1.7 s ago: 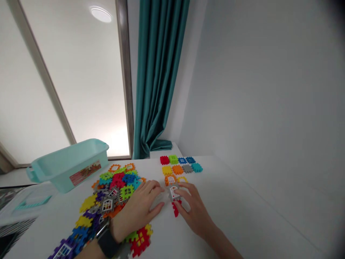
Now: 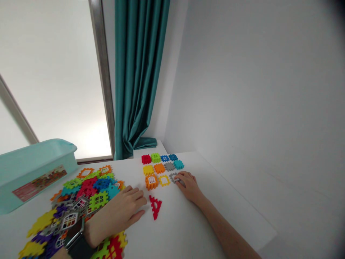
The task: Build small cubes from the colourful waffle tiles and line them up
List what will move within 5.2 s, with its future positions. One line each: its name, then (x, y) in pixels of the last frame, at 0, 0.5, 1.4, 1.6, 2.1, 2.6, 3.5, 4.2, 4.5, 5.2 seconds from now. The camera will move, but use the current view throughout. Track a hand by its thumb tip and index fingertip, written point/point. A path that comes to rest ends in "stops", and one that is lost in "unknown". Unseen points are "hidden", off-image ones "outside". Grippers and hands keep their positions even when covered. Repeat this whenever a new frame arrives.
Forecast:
lime green waffle tile with cross window: (99, 201) (99, 201) (99, 201) (99, 201) (99, 201) (96, 202) (108, 209) (109, 207) (109, 206) (109, 210)
left hand: (143, 210)/(144, 212) (140, 206)/(141, 207) (95, 208)/(102, 204) (94, 214)/(101, 209) (96, 211)/(95, 197) (94, 210)/(92, 199) (106, 221)/(104, 202) (104, 219)/(105, 201) (104, 218)/(106, 198) (105, 222)/(106, 206)
right hand: (178, 183)/(174, 180) (182, 179)/(179, 176) (118, 211)/(111, 209) (110, 225)/(103, 226) (116, 227)/(106, 229) (117, 226)/(106, 227) (121, 216)/(113, 206) (123, 212)/(115, 206) (124, 211)/(116, 209) (125, 209)/(117, 213)

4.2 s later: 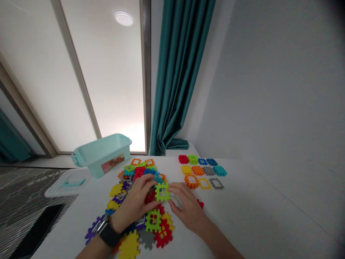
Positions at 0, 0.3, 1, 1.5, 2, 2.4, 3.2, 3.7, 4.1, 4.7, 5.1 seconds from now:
left hand: (157, 201)/(158, 186) (156, 200)/(158, 185) (159, 203)/(159, 191) (157, 193)/(153, 201) (156, 191)/(154, 199) (155, 189)/(153, 197) (157, 195)/(158, 197) (158, 202)/(158, 188) stops
right hand: (172, 201)/(166, 193) (173, 200)/(168, 195) (174, 198)/(169, 199) (170, 195)/(167, 187) (170, 195)/(166, 190) (170, 193)/(167, 189) (171, 196)/(169, 197) (173, 199)/(166, 195) stops

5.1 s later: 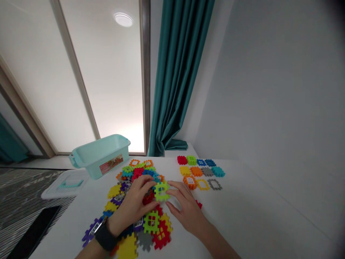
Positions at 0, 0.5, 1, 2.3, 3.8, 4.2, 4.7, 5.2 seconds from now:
lime green waffle tile with cross window: (162, 191) (170, 187) (185, 177) (192, 160) stops
left hand: (155, 201)/(158, 186) (163, 197)/(165, 182) (181, 185)/(181, 173) (175, 186)/(179, 181) (174, 187)/(179, 181) (173, 185)/(177, 179) (169, 174)/(170, 170) (156, 182)/(157, 179)
right hand: (170, 202)/(165, 195) (176, 195)/(173, 190) (191, 183)/(187, 178) (197, 162)/(193, 158) (197, 163)/(193, 159) (193, 163)/(189, 160) (182, 169)/(176, 165) (173, 182)/(166, 179)

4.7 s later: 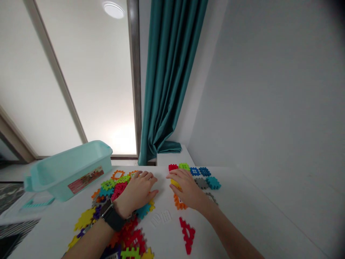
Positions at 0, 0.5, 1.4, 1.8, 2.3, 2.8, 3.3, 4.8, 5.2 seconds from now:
grey waffle tile with white window: hidden hidden (118, 218) (118, 218) (116, 218) (115, 217) (129, 216) (132, 222) (136, 228)
left hand: (157, 191)/(158, 185) (139, 205)/(141, 199) (123, 222)/(128, 206) (122, 226)/(124, 209) (118, 229)/(122, 210) (114, 227)/(121, 210) (117, 227)/(126, 208) (125, 224)/(124, 229) (128, 241)/(134, 219)
right hand: (172, 185)/(165, 180) (160, 204)/(152, 200) (146, 218)/(139, 210) (145, 229)/(135, 219) (144, 228)/(135, 219) (144, 228)/(135, 218) (144, 226)/(135, 220) (143, 218)/(143, 210) (145, 216)/(142, 213)

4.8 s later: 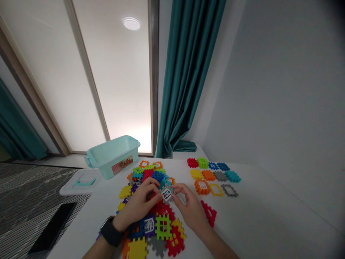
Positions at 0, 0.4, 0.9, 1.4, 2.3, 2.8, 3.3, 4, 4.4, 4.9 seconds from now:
left hand: (161, 194)/(160, 199) (161, 210)/(165, 194) (160, 201)/(162, 187) (159, 200)/(161, 185) (160, 201)/(161, 187) (160, 194)/(160, 203) (159, 191)/(159, 204) (163, 205)/(164, 199) (162, 202)/(161, 187) (164, 203)/(161, 188)
right hand: (173, 194)/(171, 188) (174, 193)/(171, 190) (174, 198)/(167, 192) (174, 198)/(168, 194) (175, 199)/(170, 198) (172, 191)/(173, 195) (174, 191)/(173, 194) (176, 203)/(168, 202) (173, 201)/(168, 194) (171, 201)/(168, 195)

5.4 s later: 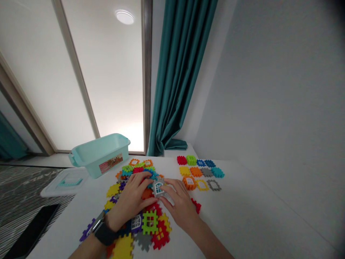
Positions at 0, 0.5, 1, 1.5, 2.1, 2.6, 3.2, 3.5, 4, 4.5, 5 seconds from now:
grey waffle tile with white window: (158, 188) (184, 191) (217, 188) (213, 185) stops
left hand: (156, 198)/(154, 184) (180, 203)/(179, 188) (203, 196)/(205, 191) (200, 194)/(203, 190) (199, 195)/(201, 191) (199, 195)/(202, 192) (199, 195)/(202, 191) (199, 195)/(203, 192) (201, 192)/(204, 187) (182, 192)/(185, 187) (156, 195)/(158, 193)
right hand: (163, 196)/(159, 190) (191, 200)/(185, 194) (223, 197)/(218, 191) (219, 189)/(214, 184) (218, 190)/(213, 183) (218, 190)/(213, 185) (218, 191)/(212, 185) (220, 191)/(214, 183) (220, 194)/(213, 185) (202, 195)/(193, 188) (170, 196)/(164, 196)

